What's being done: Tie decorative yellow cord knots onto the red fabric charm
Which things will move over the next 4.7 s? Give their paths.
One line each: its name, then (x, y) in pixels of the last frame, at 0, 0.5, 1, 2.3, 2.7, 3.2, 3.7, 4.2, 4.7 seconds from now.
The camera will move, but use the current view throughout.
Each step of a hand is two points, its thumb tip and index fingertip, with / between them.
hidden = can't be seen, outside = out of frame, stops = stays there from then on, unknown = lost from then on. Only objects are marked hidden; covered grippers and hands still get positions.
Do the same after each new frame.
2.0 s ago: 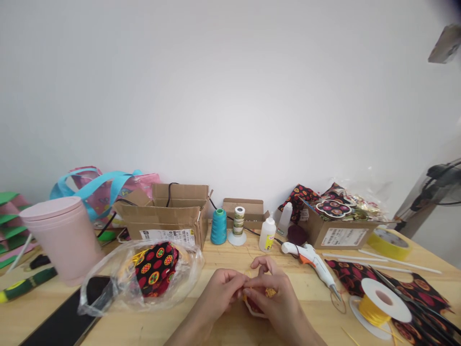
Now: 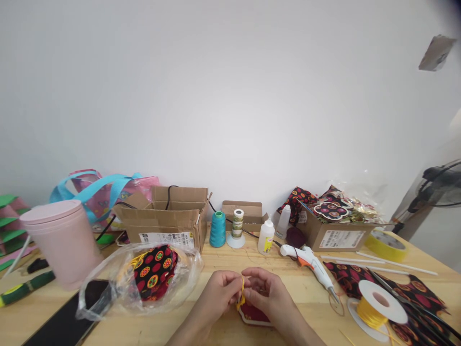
yellow knotted cord: (242, 291) (245, 290) (246, 288) (248, 287) (245, 290) (249, 287) (249, 280) (251, 282) (253, 291)
red fabric charm with white trim: (255, 311) (255, 311) (255, 311) (255, 311) (255, 311) (255, 311) (263, 301) (262, 303) (261, 310)
left hand: (248, 276)/(246, 292) (249, 278)/(248, 298) (248, 277)/(249, 295) (251, 286)/(249, 275) (250, 285)/(246, 274) (249, 273)/(247, 275) (252, 286)/(249, 280) (252, 286)/(253, 287) (255, 293)/(259, 293)
right hand: (243, 290)/(242, 276) (246, 289)/(243, 276) (254, 285)/(249, 272) (253, 283)/(248, 270) (250, 284)/(241, 282) (252, 279)/(247, 285) (264, 258)/(259, 272) (264, 259)/(258, 274) (259, 266)/(262, 282)

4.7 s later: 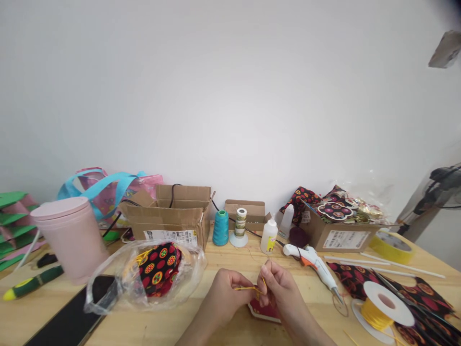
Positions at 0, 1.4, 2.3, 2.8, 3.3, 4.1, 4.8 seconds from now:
yellow knotted cord: (256, 289) (258, 290) (261, 298) (261, 295) (264, 298) (267, 303) (254, 291)
red fabric charm with white trim: (265, 308) (268, 305) (270, 313) (270, 310) (273, 314) (275, 319) (266, 300)
left hand: (258, 291)/(262, 291) (258, 286)/(264, 291) (258, 291)/(257, 296) (261, 292)/(260, 294) (262, 301)/(258, 293) (268, 308)/(269, 307) (258, 277)/(253, 283)
right hand: (262, 265)/(265, 281) (271, 256)/(272, 273) (268, 257)/(268, 270) (270, 257)/(270, 270) (270, 257)/(270, 270) (268, 258)/(267, 271) (255, 279)/(247, 273)

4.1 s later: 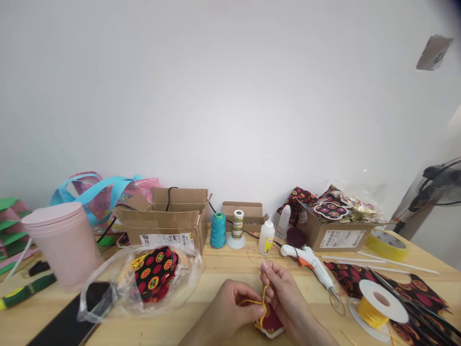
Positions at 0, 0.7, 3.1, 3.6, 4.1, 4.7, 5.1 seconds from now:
yellow knotted cord: (264, 306) (252, 294) (252, 272) (253, 277) (250, 277) (245, 278) (245, 279)
red fabric charm with white trim: (272, 321) (270, 303) (271, 292) stops
left hand: (265, 311)/(266, 310) (255, 279)/(250, 286) unknown
right hand: (264, 260)/(264, 273) (252, 281)/(244, 275) (261, 264)/(253, 264) (253, 283)/(245, 274) (250, 283)/(248, 282) (254, 286)/(249, 295) (251, 287)/(248, 288)

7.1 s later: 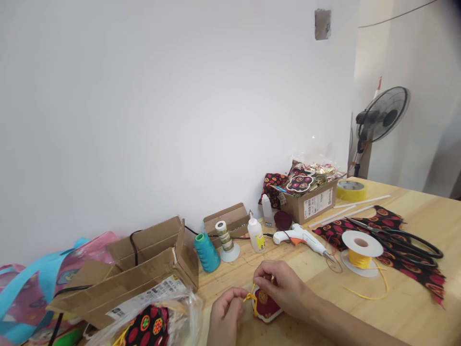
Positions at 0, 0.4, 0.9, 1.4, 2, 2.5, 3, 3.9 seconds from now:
left hand: (247, 294)/(250, 296) (253, 295)/(252, 294) (259, 298)/(259, 299) (257, 297)/(259, 297) (254, 292)/(261, 302) (256, 294)/(260, 292) (262, 297)/(264, 292) (263, 298)/(270, 300)
right hand: (258, 278)/(256, 286) (258, 276)/(257, 284) (257, 264)/(262, 275) (251, 286)/(250, 287) (251, 294)/(256, 298) (252, 277)/(257, 285) (252, 280)/(257, 286) (251, 284)/(256, 291)

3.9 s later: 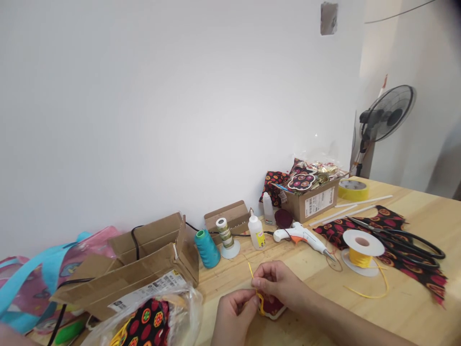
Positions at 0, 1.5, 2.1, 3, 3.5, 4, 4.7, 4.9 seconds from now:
left hand: (262, 294)/(269, 296) (262, 295)/(265, 294) (253, 288)/(258, 290) (258, 290)/(261, 291) (264, 296)/(269, 297) stops
right hand: (251, 280)/(256, 287) (252, 275)/(256, 282) (254, 274)/(258, 282) (254, 271)/(259, 278) (251, 281)/(257, 284) (254, 276)/(260, 281) (252, 280)/(256, 287) (253, 280)/(257, 289)

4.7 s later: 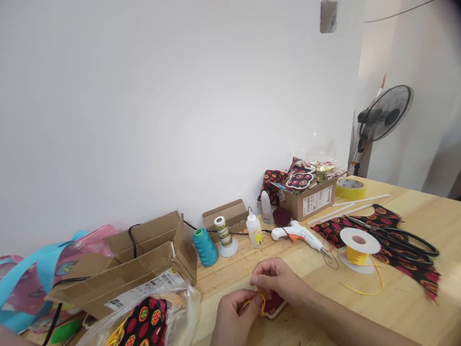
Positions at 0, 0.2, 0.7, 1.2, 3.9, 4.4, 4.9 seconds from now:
yellow knotted cord: (261, 299) (261, 301) (261, 299) (260, 299) (246, 283) stops

